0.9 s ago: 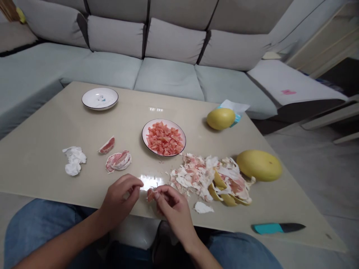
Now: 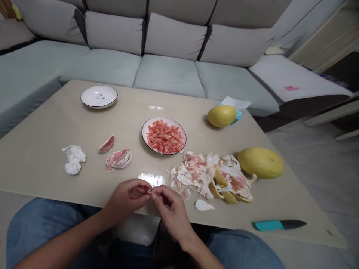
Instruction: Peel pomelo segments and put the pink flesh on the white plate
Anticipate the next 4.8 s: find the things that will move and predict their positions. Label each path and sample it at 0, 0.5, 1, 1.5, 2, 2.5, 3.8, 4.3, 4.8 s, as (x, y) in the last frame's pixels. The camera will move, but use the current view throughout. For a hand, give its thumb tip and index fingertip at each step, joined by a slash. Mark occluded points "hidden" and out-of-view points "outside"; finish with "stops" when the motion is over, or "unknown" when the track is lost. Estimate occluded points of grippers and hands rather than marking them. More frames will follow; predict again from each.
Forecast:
small pink pomelo piece: (150, 192) (150, 192) (148, 190) (152, 192) (152, 190) (150, 193) (145, 184) (146, 183) (141, 181)
thin white pomelo membrane scrap: hidden hidden hidden hidden hidden hidden (151, 187) (156, 185) (169, 179)
left hand: (151, 196)/(153, 190) (152, 197)/(153, 192) (148, 194)/(150, 188) (151, 196)/(153, 193) (152, 193)/(151, 186) (151, 194)/(150, 188) (147, 186)/(145, 180) (144, 182)/(147, 172) (142, 179)/(148, 172)
right hand: (152, 193)/(150, 198) (153, 191)/(152, 197) (152, 195)/(149, 191) (155, 190)/(154, 197) (157, 186)/(156, 192) (155, 189)/(156, 196) (154, 187)/(153, 187) (158, 184)/(157, 183) (172, 181)/(169, 180)

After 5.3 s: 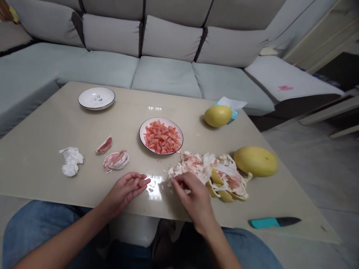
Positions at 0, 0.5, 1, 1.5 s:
small pink pomelo piece: (141, 182) (149, 191) (147, 192) (147, 189)
left hand: (140, 179)/(140, 179) (147, 189)/(146, 186) (148, 194)/(146, 190) (144, 189)/(144, 186)
right hand: (174, 180)/(174, 183) (148, 195)/(146, 188) (148, 193)/(147, 191) (154, 187)/(147, 186)

